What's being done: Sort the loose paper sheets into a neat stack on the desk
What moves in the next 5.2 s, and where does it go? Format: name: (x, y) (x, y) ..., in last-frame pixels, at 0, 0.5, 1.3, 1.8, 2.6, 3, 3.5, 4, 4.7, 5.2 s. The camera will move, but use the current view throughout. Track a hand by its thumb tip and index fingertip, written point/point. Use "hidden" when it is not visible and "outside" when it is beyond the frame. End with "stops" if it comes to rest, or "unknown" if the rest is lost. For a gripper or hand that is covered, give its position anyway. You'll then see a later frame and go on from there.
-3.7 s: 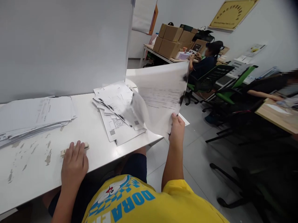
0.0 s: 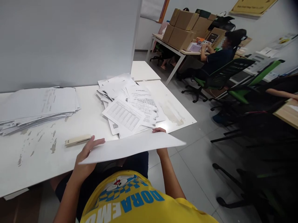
handwritten sheets with black edge marks: (133, 146) (129, 136) (122, 139) (123, 139) (71, 89) (46, 103) stops
small sheets with printed table: (123, 115) (123, 115) (123, 115) (123, 115) (123, 115) (123, 115) (121, 122) (128, 127) (134, 129) (128, 130)
cream stapler: (78, 141) (78, 141) (79, 142) (80, 143) (77, 147) (76, 146) (80, 139) stops
left hand: (100, 153)/(95, 137) (98, 147)/(95, 143) (89, 149)/(86, 139) (92, 145)/(93, 138) (87, 149)/(85, 141) (84, 149)/(83, 142) (113, 121)/(103, 110) (110, 123)/(109, 122) (112, 139)/(105, 130) (106, 138)/(107, 135)
right hand: (155, 134)/(155, 129) (156, 133)/(157, 131) (144, 136)/(143, 130) (144, 135)/(144, 130) (94, 93)/(94, 91) (86, 103)/(89, 96) (149, 114)/(155, 109) (147, 127)/(147, 122) (145, 136)/(140, 133) (139, 133)/(137, 130)

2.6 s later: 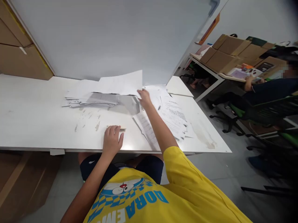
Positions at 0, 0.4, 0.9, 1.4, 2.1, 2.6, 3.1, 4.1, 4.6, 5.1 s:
handwritten sheets with black edge marks: (119, 84) (97, 90) stops
small sheets with printed table: (160, 110) (160, 110) (154, 121) (162, 128) (172, 128) (162, 129) (154, 131) (150, 138) (145, 139) (143, 137)
cream stapler: (116, 129) (116, 128) (121, 123) stops
left hand: (123, 134)/(122, 127) (120, 133)/(121, 126) (146, 118)/(139, 107) (144, 119)/(142, 118) (146, 132)/(140, 122) (140, 130)/(139, 128) (132, 132)/(130, 133) (130, 140)/(128, 131) (122, 138)/(122, 131) (120, 129)/(124, 125)
right hand: (137, 90)/(138, 89) (128, 97)/(131, 92) (180, 123)/(187, 120) (178, 134)/(177, 130) (179, 139)/(171, 136) (171, 135)/(167, 133) (170, 138)/(166, 132) (161, 138)/(159, 138) (158, 139)/(156, 138) (158, 136)/(155, 135)

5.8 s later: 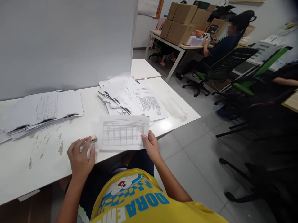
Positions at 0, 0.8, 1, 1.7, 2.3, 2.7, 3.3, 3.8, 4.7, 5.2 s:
small sheets with printed table: (124, 133) (66, 115) (50, 110) (53, 110) stops
printed sheets with stamp and QR code: (148, 103) (148, 103) (148, 103) (151, 102) (146, 108) (140, 114) (149, 124) (132, 121) (129, 140) (126, 139)
right hand: (142, 134)/(139, 131) (152, 127)/(150, 126) (143, 123)/(146, 117) (154, 120)/(150, 119) (150, 136)/(145, 132) (164, 140)/(160, 136) (172, 132)/(169, 130) (158, 130)/(155, 126) (151, 137)/(149, 130) (147, 136)/(146, 131)

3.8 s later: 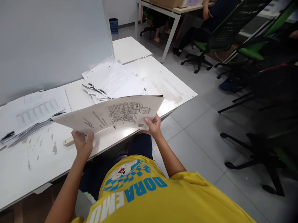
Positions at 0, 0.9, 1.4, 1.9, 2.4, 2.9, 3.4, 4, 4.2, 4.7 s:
printed sheets with stamp and QR code: (115, 114) (117, 133) (114, 133) (112, 132) (43, 84) (12, 119) stops
handwritten sheets with black edge marks: (120, 82) (120, 82) (120, 82) (120, 82) (120, 82) (120, 82) (120, 82) (128, 93) (127, 92) (112, 105)
cream stapler: (73, 141) (77, 139) (77, 140) (77, 140) (74, 149) (73, 150) (71, 146) stops
left hand: (92, 131)/(82, 128) (82, 147)/(82, 135) (83, 148)/(83, 135) (81, 149)/(82, 136) (77, 153)/(79, 141) (74, 156)/(78, 144) (75, 151)/(75, 140) (75, 151)/(75, 140) (75, 151)/(75, 140) (101, 145)/(100, 134)
right hand: (145, 118)/(144, 114) (141, 126)/(140, 119) (137, 125)/(137, 120) (137, 125)/(136, 119) (87, 82)/(85, 74) (68, 106)/(67, 97) (123, 107)/(128, 94) (135, 111)/(132, 104) (138, 109)/(133, 106) (142, 124)/(133, 123)

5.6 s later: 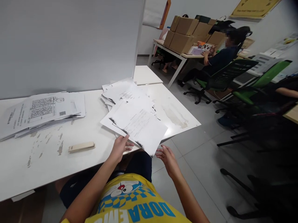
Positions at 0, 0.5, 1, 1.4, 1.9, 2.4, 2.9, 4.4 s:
handwritten sheets with black edge marks: (136, 125) (134, 131) (141, 137) (140, 121) (130, 127) (130, 146) (124, 153) (124, 151)
left hand: (131, 134)/(127, 139) (133, 141)/(128, 148) (120, 146)/(120, 147) (108, 133)/(91, 120) (104, 132)/(96, 124) (107, 148)/(100, 138) (101, 161)/(98, 153) (97, 155)/(92, 140)
right hand: (162, 144)/(161, 145) (156, 148)/(155, 144) (162, 146)/(160, 140) (160, 130)/(158, 127) (154, 129)/(154, 127) (156, 141)/(157, 137) (152, 146)/(153, 143) (151, 146)/(151, 142)

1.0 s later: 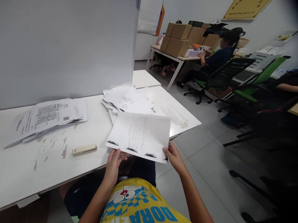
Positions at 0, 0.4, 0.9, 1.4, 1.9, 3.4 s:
handwritten sheets with black edge marks: (140, 136) (138, 120) (131, 127) (134, 146) (130, 152) (127, 152)
left hand: (122, 147)/(122, 148) (110, 135)/(94, 123) (106, 134)/(99, 127) (109, 149)/(102, 141) (103, 163)/(101, 155) (100, 157)/(95, 142)
right hand: (163, 146)/(161, 141) (160, 130)/(159, 128) (154, 130)/(154, 128) (157, 141)/(158, 138) (154, 147)/(155, 144) (153, 147)/(152, 143)

